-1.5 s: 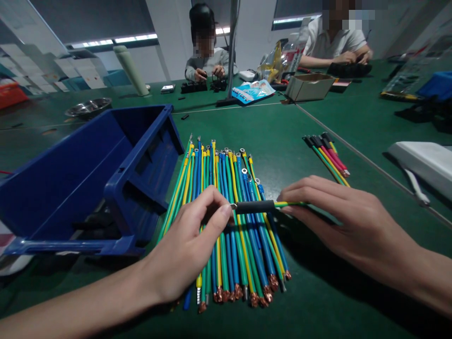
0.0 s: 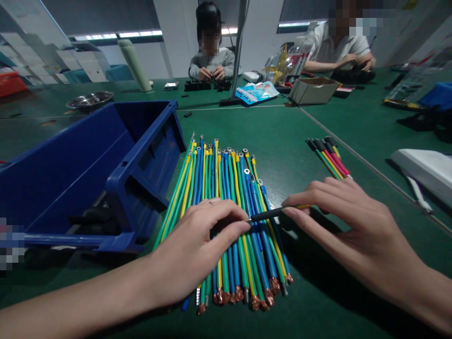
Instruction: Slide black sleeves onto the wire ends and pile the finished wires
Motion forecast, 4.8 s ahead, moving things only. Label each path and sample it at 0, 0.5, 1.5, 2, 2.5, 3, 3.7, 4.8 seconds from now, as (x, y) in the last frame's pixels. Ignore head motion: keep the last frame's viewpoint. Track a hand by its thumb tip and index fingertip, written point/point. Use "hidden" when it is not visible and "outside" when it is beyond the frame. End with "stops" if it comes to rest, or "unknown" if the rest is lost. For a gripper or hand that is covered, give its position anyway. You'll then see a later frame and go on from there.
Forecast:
yellow-green wire with ring terminal: (295, 208) (289, 206) (290, 207) (285, 209) (289, 206) (285, 222) (284, 214) (288, 223)
black sleeve: (266, 215) (267, 212) (266, 213) (265, 217) (266, 212) (263, 223) (255, 218) (262, 233)
left hand: (248, 222)/(249, 233) (247, 225)/(245, 231) (245, 223)/(244, 229) (247, 224)/(246, 231) (246, 219)/(243, 234) (241, 220)/(236, 243) (236, 215)/(220, 240) (243, 240)/(224, 258)
right hand: (291, 217)/(288, 215) (293, 218)/(285, 207) (288, 218)/(285, 209) (285, 215)/(288, 214) (291, 203)/(279, 210) (284, 221)/(300, 239) (291, 222)/(267, 207) (283, 232)/(264, 214)

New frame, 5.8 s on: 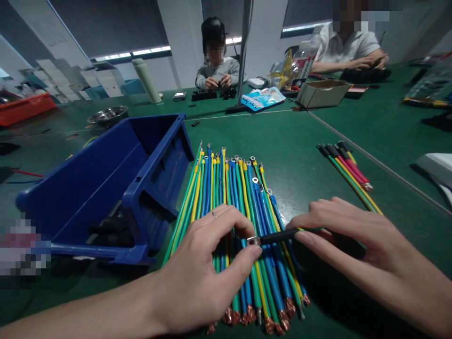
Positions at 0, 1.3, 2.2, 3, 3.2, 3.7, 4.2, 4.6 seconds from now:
yellow-green wire with ring terminal: (301, 231) (289, 219) (287, 212) (287, 204) (294, 219) (304, 247) (327, 189) (324, 196)
black sleeve: (278, 236) (261, 223) (248, 210) (259, 214) (262, 222) (276, 245) (303, 177) (302, 183)
left hand: (254, 245)/(254, 252) (241, 223)/(249, 223) (228, 208)/(230, 209) (238, 216)/(242, 219) (234, 218)/(241, 224) (250, 234)/(257, 229) (272, 275)/(289, 236) (264, 265)/(284, 234)
right hand: (300, 244)/(288, 234) (300, 229)/(288, 217) (305, 199)/(327, 232) (310, 196)/(307, 200) (297, 226)/(293, 188) (302, 256)/(282, 237) (317, 198)/(310, 171) (341, 212)/(328, 210)

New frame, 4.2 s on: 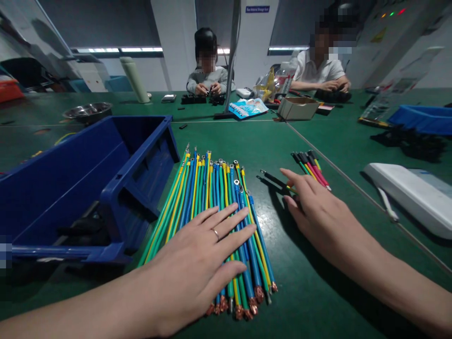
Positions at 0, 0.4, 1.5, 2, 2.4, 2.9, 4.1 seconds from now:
yellow-green wire with ring terminal: (291, 189) (291, 196) (300, 170) (311, 176) stops
black sleeve: (274, 180) (272, 187) (290, 159) (295, 159) stops
thin blue wire with ring terminal: (261, 238) (261, 238) (261, 238) (261, 238) (261, 238) (261, 238) (298, 185)
left hand: (245, 267)/(262, 231) (239, 259)/(258, 230) (236, 259)/(263, 233) stops
right hand: (287, 199)/(282, 175) (306, 211)/(296, 209) (292, 188)/(297, 178) (306, 179)/(315, 158) (312, 180)/(322, 162) (290, 202)/(284, 162) (335, 161)/(268, 190)

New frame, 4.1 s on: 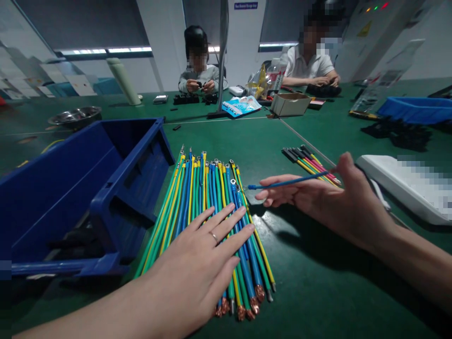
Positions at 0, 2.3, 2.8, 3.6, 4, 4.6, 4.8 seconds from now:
thin blue wire with ring terminal: (293, 181) (296, 200) (311, 208) (309, 166) (283, 199) (274, 204) (275, 202)
black sleeve: hidden hidden hidden (248, 213) (243, 201) stops
right hand: (327, 156)/(263, 187) (281, 210)/(294, 194) (292, 224)/(306, 208) (300, 186)/(290, 178) (278, 205)/(271, 207) (276, 208)/(267, 206) (275, 206)/(265, 204)

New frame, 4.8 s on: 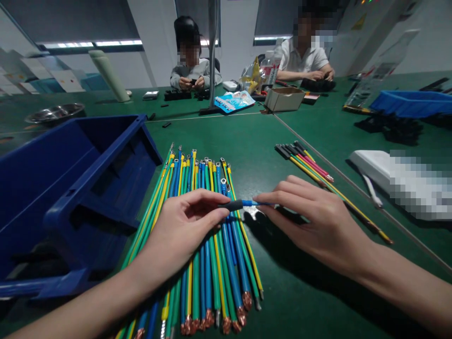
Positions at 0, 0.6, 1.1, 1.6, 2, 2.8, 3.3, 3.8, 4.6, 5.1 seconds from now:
thin blue wire with ring terminal: (263, 203) (268, 215) (271, 210) (273, 220) (262, 217) (262, 206) (261, 217) (262, 218) (262, 228) (265, 231)
black sleeve: (230, 205) (242, 219) (250, 210) (251, 220) (246, 216) (243, 208) (243, 217) (245, 219) (243, 226) (245, 226)
left hand: (231, 210)/(231, 205) (241, 225)/(239, 210) (234, 209)/(239, 216) (232, 211)/(231, 230) (230, 208)/(229, 226) (230, 210)/(231, 230) (230, 215)/(230, 237) (231, 217)/(231, 238) (230, 215)/(228, 241) (234, 214)/(231, 242)
right hand: (263, 208)/(253, 206) (260, 222)/(241, 205) (264, 213)/(247, 208) (270, 216)/(266, 220) (261, 213)/(275, 234) (264, 213)/(258, 211) (263, 220)/(269, 226) (264, 220)/(271, 227) (255, 242)/(266, 236) (259, 233)/(268, 235)

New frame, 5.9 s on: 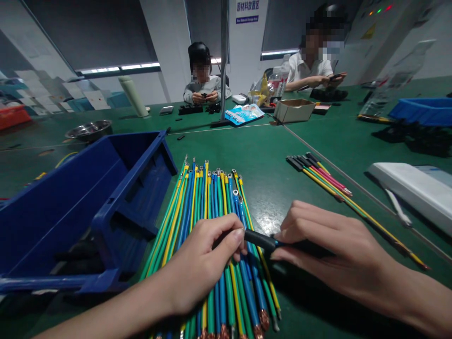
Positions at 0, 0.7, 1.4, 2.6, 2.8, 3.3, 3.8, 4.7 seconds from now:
thin blue wire with ring terminal: (280, 246) (292, 226) (298, 254) (286, 222) (283, 225) (283, 227) (284, 226) (276, 221)
black sleeve: (261, 240) (266, 232) (269, 249) (265, 223) (261, 226) (262, 229) (260, 227) (254, 224)
left hand: (249, 230)/(247, 256) (254, 232)/(248, 257) (255, 238)/(248, 264) (246, 221)/(247, 227) (244, 227)/(249, 213) (248, 233)/(252, 229) (247, 229)/(250, 225) (242, 224)/(243, 217)
right hand: (276, 250)/(288, 255) (276, 234)/(281, 243) (290, 262)/(295, 271) (279, 231)/(273, 223) (277, 232)/(272, 227) (280, 230)/(276, 236) (283, 233)/(270, 230) (280, 226)/(269, 225)

